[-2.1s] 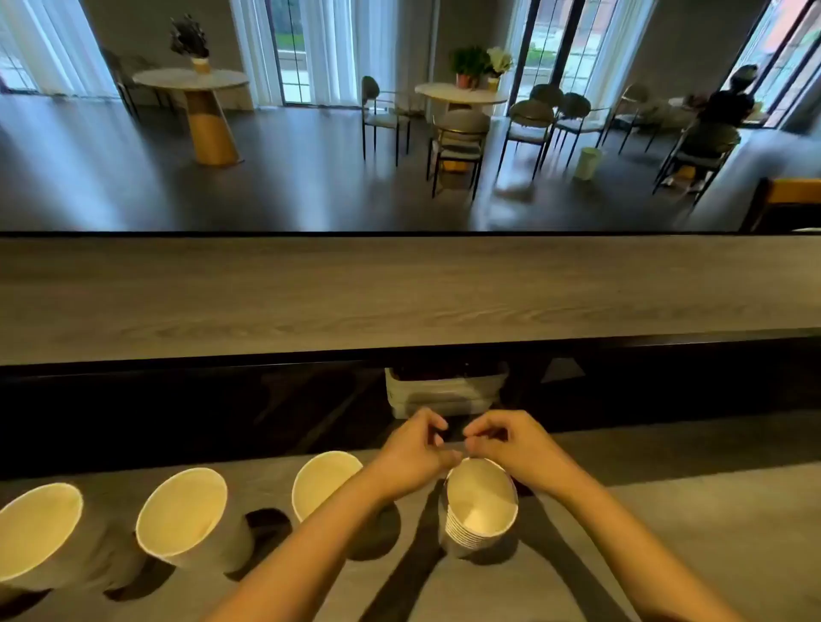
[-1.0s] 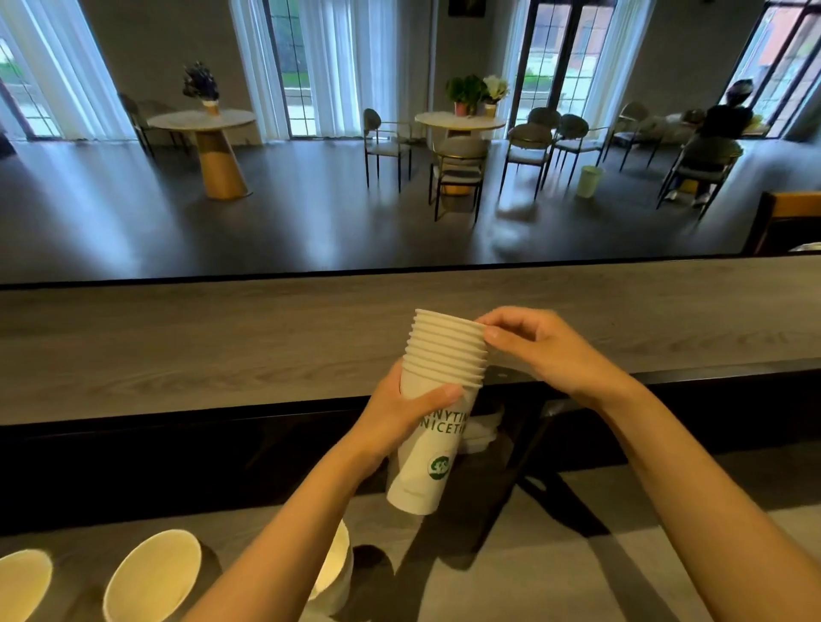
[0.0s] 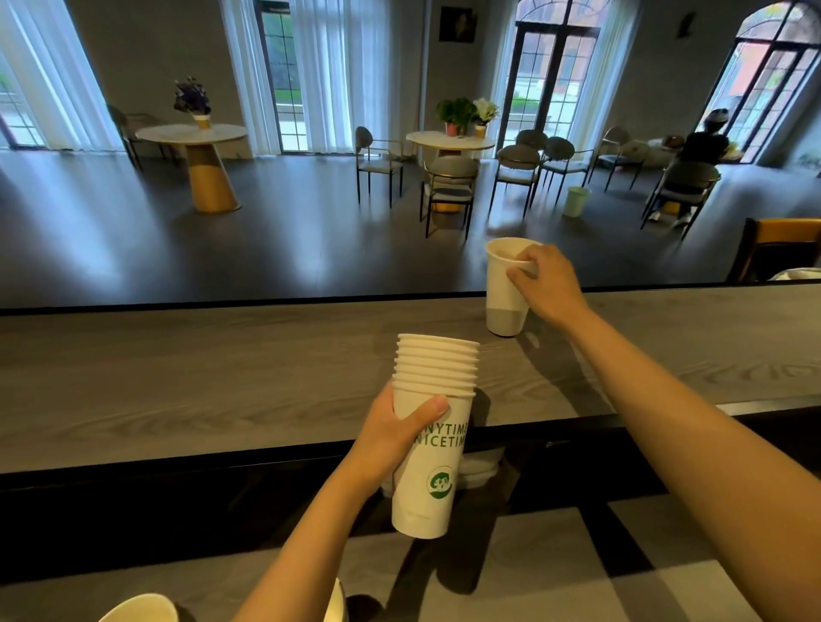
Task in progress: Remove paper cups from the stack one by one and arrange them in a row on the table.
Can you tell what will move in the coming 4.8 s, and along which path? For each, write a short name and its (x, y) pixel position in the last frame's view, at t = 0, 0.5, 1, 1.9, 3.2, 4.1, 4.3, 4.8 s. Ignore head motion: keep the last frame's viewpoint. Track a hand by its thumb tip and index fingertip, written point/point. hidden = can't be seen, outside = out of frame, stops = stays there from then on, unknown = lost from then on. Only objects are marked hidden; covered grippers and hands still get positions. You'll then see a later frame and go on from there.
white paper cup with green logo: hidden hidden hidden (443, 310) (535, 332) stops
white paper cup with green logo: hidden hidden hidden hidden hidden (371, 319) (369, 315) (424, 289)
white paper cup with green logo (stack base): (430, 455) (424, 448) (424, 452) (426, 465) (426, 454) (372, 457) (371, 464) (370, 450)
left hand: (447, 405)/(438, 381) (435, 392)/(430, 380) (440, 394)/(431, 380) (455, 409)/(447, 378) (440, 393)/(430, 378) (395, 399)/(381, 353) (405, 405)/(384, 352) (384, 390)/(374, 367)
right hand: (510, 269)/(515, 266) (514, 275)/(529, 288) (470, 317)/(448, 308) (427, 314)/(430, 304) (497, 360)/(552, 316) (386, 302)/(398, 320) (394, 294)/(387, 320) (411, 304)/(455, 270)

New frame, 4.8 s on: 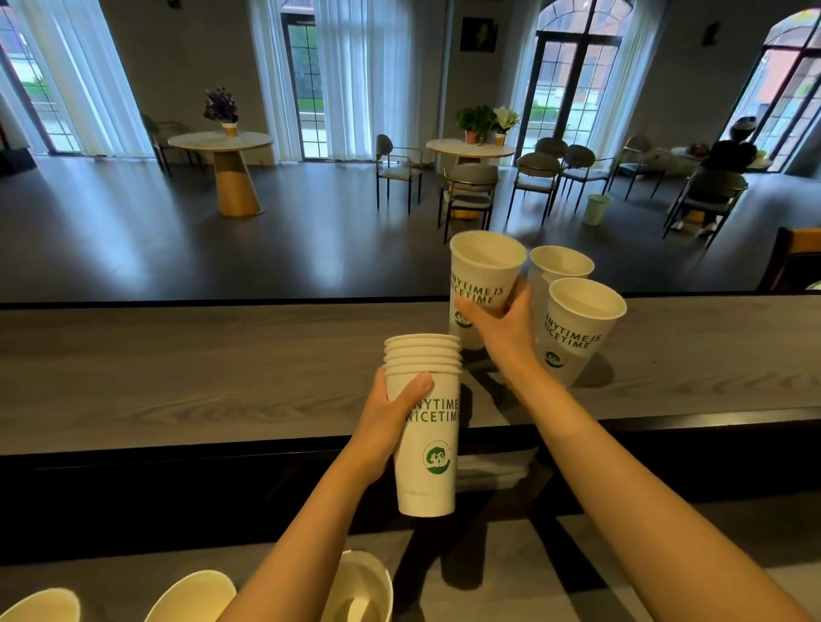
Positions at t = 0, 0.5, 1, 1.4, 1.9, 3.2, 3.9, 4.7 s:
white paper cup with green logo: (481, 287) (483, 307) (493, 293) (494, 290) (492, 271) stops
white paper cup: hidden hidden hidden hidden hidden (424, 322) (499, 340) (506, 323)
left hand: (436, 384)/(418, 364) (432, 380)/(422, 365) (433, 382)/(422, 365) (434, 382)/(424, 366) (436, 385)/(418, 357) (448, 396)/(420, 350) (430, 383)/(412, 366) (429, 381)/(413, 368)
right hand: (457, 303)/(499, 272) (454, 343)/(500, 311) (471, 325)/(501, 307) (470, 321)/(501, 309) (455, 328)/(441, 314) (407, 337)/(411, 336) (462, 359)/(513, 326) (469, 353)/(508, 337)

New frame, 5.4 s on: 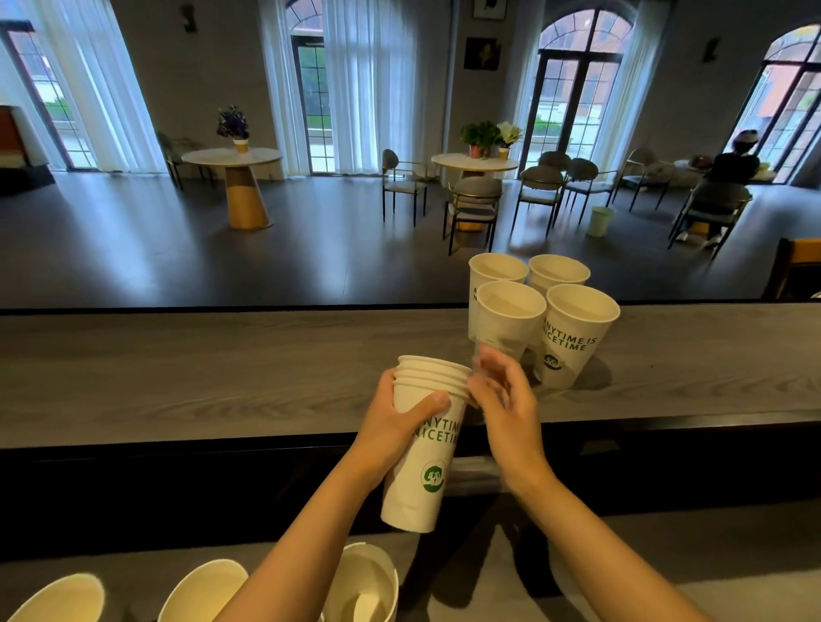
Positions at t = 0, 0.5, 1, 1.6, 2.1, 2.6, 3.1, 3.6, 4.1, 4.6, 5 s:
white paper cup with green logo: hidden (386, 341) (395, 310) (419, 314) (439, 299) (439, 276) stops
white paper cup with green logo: hidden hidden hidden hidden hidden hidden (342, 368) (362, 347) (396, 317) (429, 342) (436, 333)
white paper cup with green logo (stack base): (422, 455) (349, 469) (339, 448) (351, 427) (349, 425) (349, 427) (340, 453) (320, 485) (336, 462) stops
left hand: (444, 400)/(421, 373) (386, 409)/(363, 351) (383, 390)/(350, 341) (354, 367)/(354, 362) (349, 367)/(354, 364) (355, 367)/(359, 370) (361, 393)/(353, 377) (349, 427)/(342, 388) (364, 398)/(343, 373) (353, 394)/(342, 388) (351, 390)/(342, 390)
right hand: (467, 379)/(473, 348) (401, 313)/(413, 309) (381, 309)/(425, 297) (382, 342)/(444, 316) (418, 333)/(452, 315) (412, 352)/(460, 334) (359, 374)/(350, 382) (377, 315)/(385, 305) (368, 334)/(387, 314) (397, 378)/(444, 345) (408, 365)/(447, 353)

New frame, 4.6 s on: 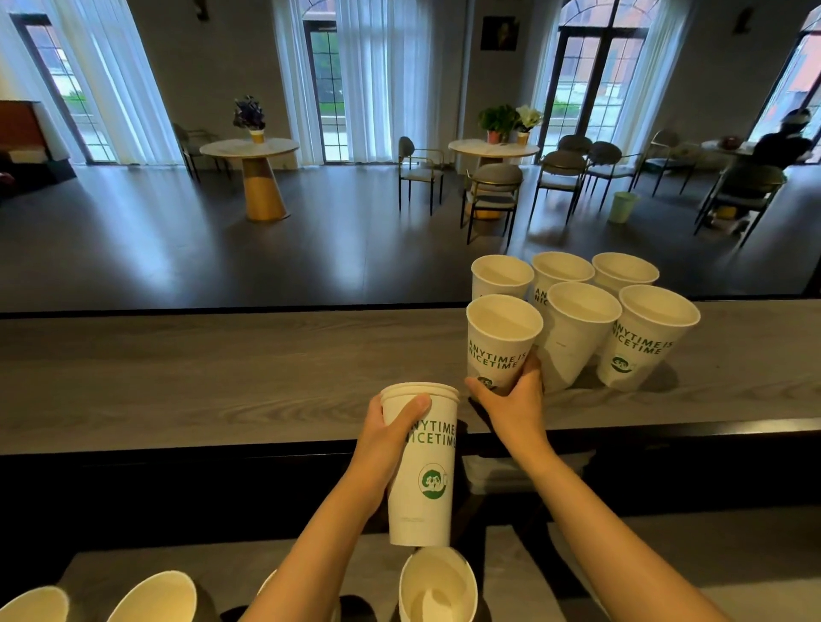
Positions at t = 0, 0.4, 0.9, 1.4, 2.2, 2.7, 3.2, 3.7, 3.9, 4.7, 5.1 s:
white paper cup with green logo: hidden hidden hidden hidden (351, 342) (405, 300) (418, 308) (437, 297) (437, 296) (438, 272) (438, 272)
white paper cup with green logo (stack base): (422, 464) (422, 464) (421, 467) (393, 458) (347, 468) (337, 439) (355, 425) (358, 430) (357, 429) (407, 359) (434, 349)
left hand: (432, 400)/(412, 392) (434, 397)/(412, 394) (430, 405)/(410, 395) (408, 394)/(373, 363) (372, 399)/(352, 375) (347, 372)/(330, 371) (359, 362)/(350, 365) (363, 368)/(354, 369) (363, 370)/(354, 369) (406, 346)/(380, 317) (415, 383)/(408, 356)
right hand: (465, 381)/(509, 347) (474, 368)/(510, 355) (475, 371)/(510, 360) (430, 377)/(411, 369) (347, 353)/(373, 340) (382, 321)/(425, 294) (401, 343)/(432, 330) (421, 327)/(448, 320) (418, 328)/(458, 314) (393, 400)/(419, 360) (413, 390)/(449, 365)

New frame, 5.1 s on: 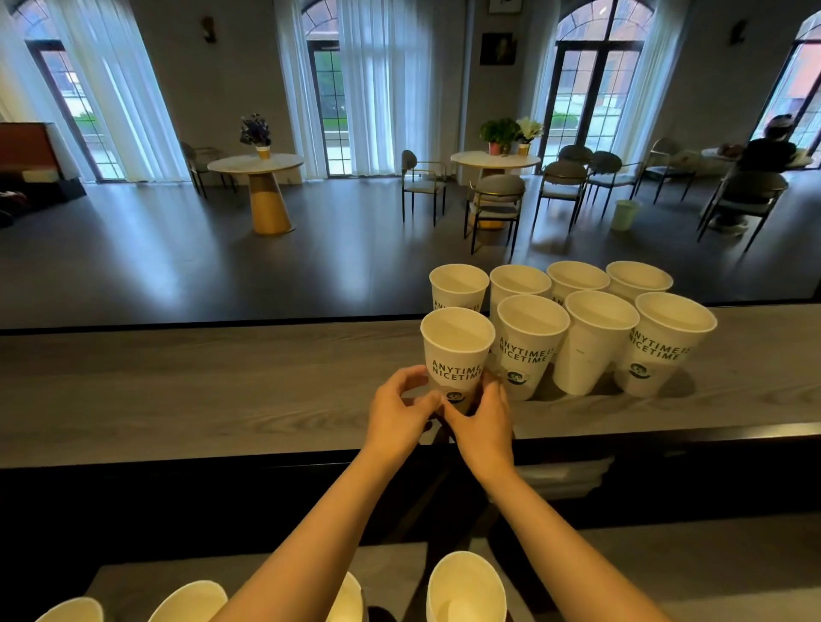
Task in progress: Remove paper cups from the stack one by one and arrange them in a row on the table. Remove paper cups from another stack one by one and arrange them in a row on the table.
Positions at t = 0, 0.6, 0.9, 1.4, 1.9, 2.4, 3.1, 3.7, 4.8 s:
white paper cup with green logo (stack base): (457, 358) (458, 344) stops
stack of white paper cups: (466, 590) (466, 590) (466, 590) (466, 590) (461, 612) (461, 595) (319, 467) (320, 457) (309, 417)
white paper cup with green logo: hidden hidden hidden hidden hidden hidden (268, 402) (290, 342) (362, 319)
left hand: (440, 391)/(432, 365) (438, 397)/(442, 367) (444, 397)/(441, 361) (399, 452)/(411, 441) (440, 582)/(408, 541) (425, 550)/(408, 517) (318, 442)/(343, 434) (330, 439)/(327, 408) (283, 372)/(319, 386)
right hand: (436, 398)/(470, 373) (442, 375)/(471, 374) (439, 387)/(475, 368) (457, 459)/(453, 457) outside/(458, 596) (472, 606)/(460, 548) (358, 386)/(342, 393) (331, 316)/(358, 318) (365, 350)/(406, 329)

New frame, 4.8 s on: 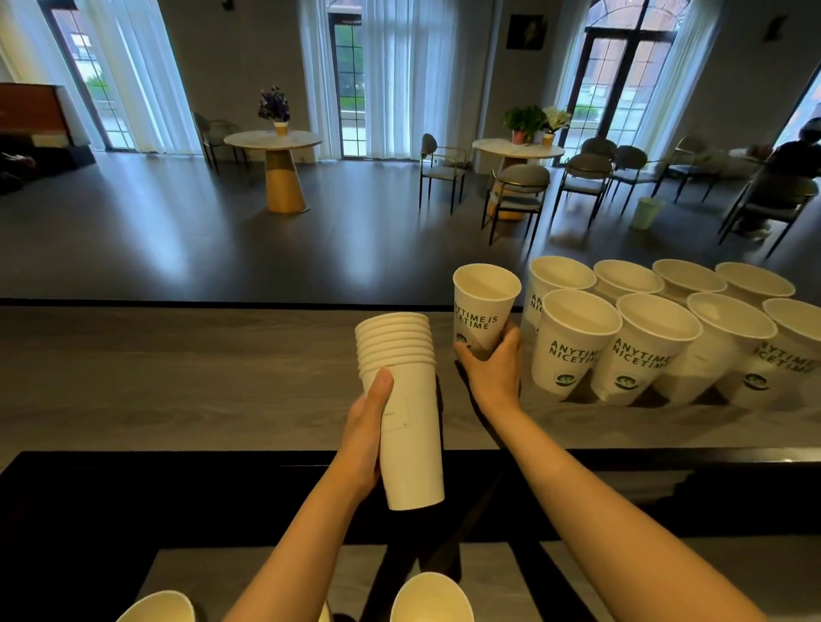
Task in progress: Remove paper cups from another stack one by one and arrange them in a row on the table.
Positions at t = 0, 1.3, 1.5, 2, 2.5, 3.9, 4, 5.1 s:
stack of white paper cups: (404, 413) (420, 430) (429, 432) (433, 435) (433, 438) (415, 428) stops
white paper cup with green logo: (482, 312) (497, 282) stops
white paper cup with green logo: hidden (429, 338) (444, 323) (443, 337) (446, 304) (487, 348) (492, 345) (499, 340)
left hand: (394, 365)/(419, 381) (432, 400)/(436, 396) (440, 407)/(444, 397) (443, 413)/(444, 397) (442, 412)/(441, 394) (418, 393)/(426, 386) (419, 394)/(425, 386) (427, 402)/(425, 391)
right hand: (454, 343)/(496, 323) (444, 343)/(429, 339) (443, 332)/(449, 325) (441, 325)/(437, 338) (458, 253)/(477, 264) (449, 388)/(508, 340) (454, 386)/(509, 340) (476, 404)/(519, 380)

